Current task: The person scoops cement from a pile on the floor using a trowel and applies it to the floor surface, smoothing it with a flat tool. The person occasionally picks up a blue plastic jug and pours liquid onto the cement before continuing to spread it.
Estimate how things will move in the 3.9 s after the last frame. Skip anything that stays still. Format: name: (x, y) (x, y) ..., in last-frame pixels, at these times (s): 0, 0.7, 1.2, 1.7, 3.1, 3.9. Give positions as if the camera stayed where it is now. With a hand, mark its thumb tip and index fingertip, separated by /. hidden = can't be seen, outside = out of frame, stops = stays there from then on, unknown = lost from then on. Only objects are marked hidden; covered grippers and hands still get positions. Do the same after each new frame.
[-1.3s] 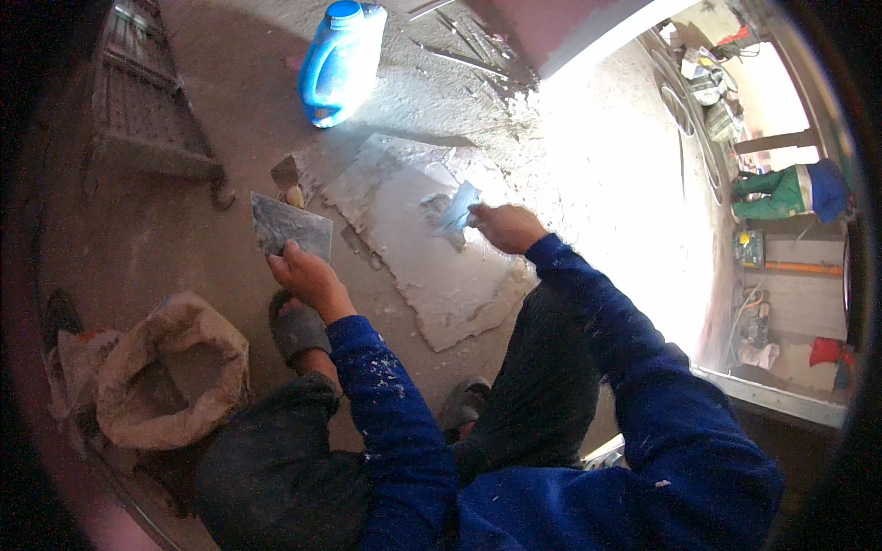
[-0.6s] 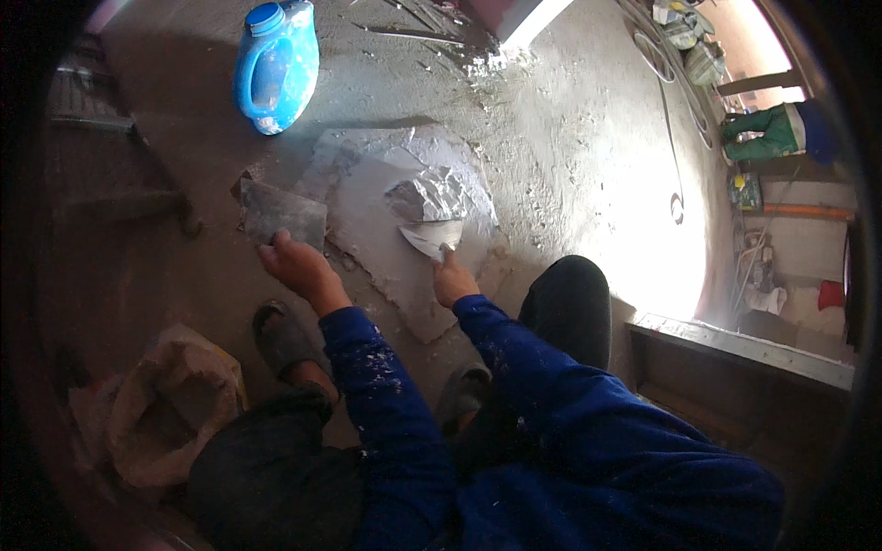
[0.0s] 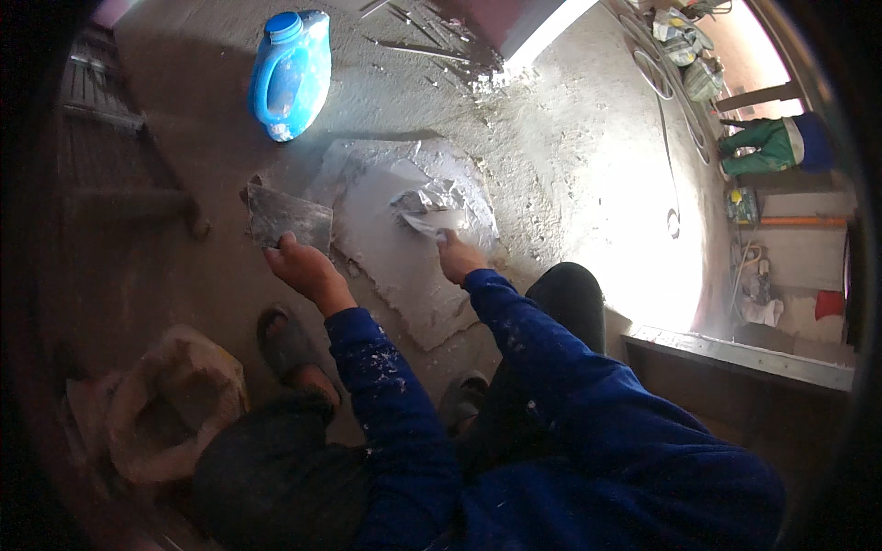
flat rectangular metal scraper: (291, 220) (289, 220) (296, 216) (293, 215) (286, 234) (264, 239)
putty trowel with pale handle: (437, 226) (425, 222) (431, 214) (444, 209) (436, 221) (441, 234)
left hand: (282, 235)/(275, 235) (284, 241)/(284, 239) (291, 233)/(294, 234) (287, 234)/(285, 228) (278, 249)/(272, 248) (248, 259)/(246, 251)
right hand: (443, 245)/(447, 236) (437, 246)/(442, 244) (443, 235)/(445, 230) (451, 232)/(456, 226) (450, 230)/(461, 232) (462, 239)/(472, 240)

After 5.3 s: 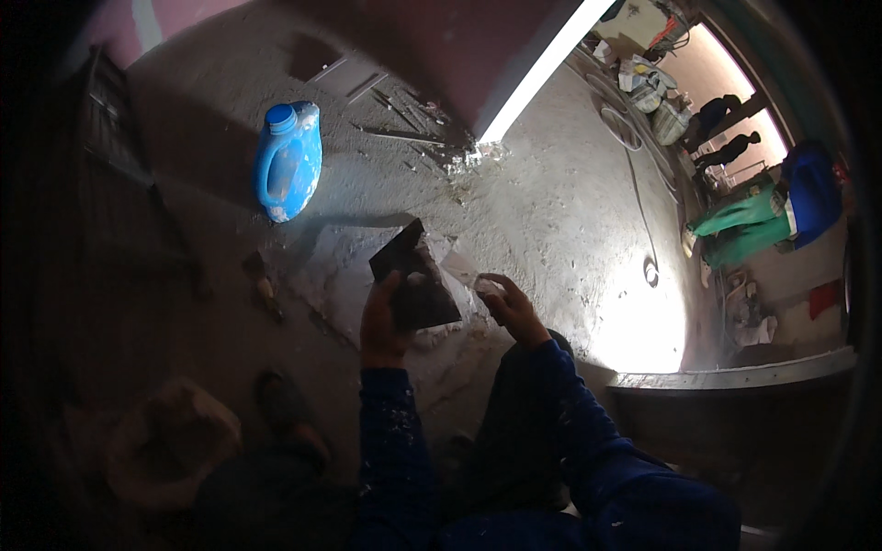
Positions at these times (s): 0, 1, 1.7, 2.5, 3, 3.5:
flat rectangular metal scraper: (416, 280) (392, 292) (319, 340) (355, 348) (320, 354) (334, 347)
putty trowel with pale handle: (464, 274) (472, 300) (437, 285) (510, 340) (541, 319) (546, 305)
left hand: (392, 275)/(406, 264) (380, 292)/(383, 281) (302, 345)/(308, 340) (333, 351)/(340, 349) (294, 353)/(306, 351) (329, 338)/(341, 339)
right hand: (488, 293)/(483, 278) (485, 319)/(489, 324) (447, 310)/(462, 320) (480, 352)/(500, 359) (510, 331)/(524, 339) (519, 324)/(528, 330)

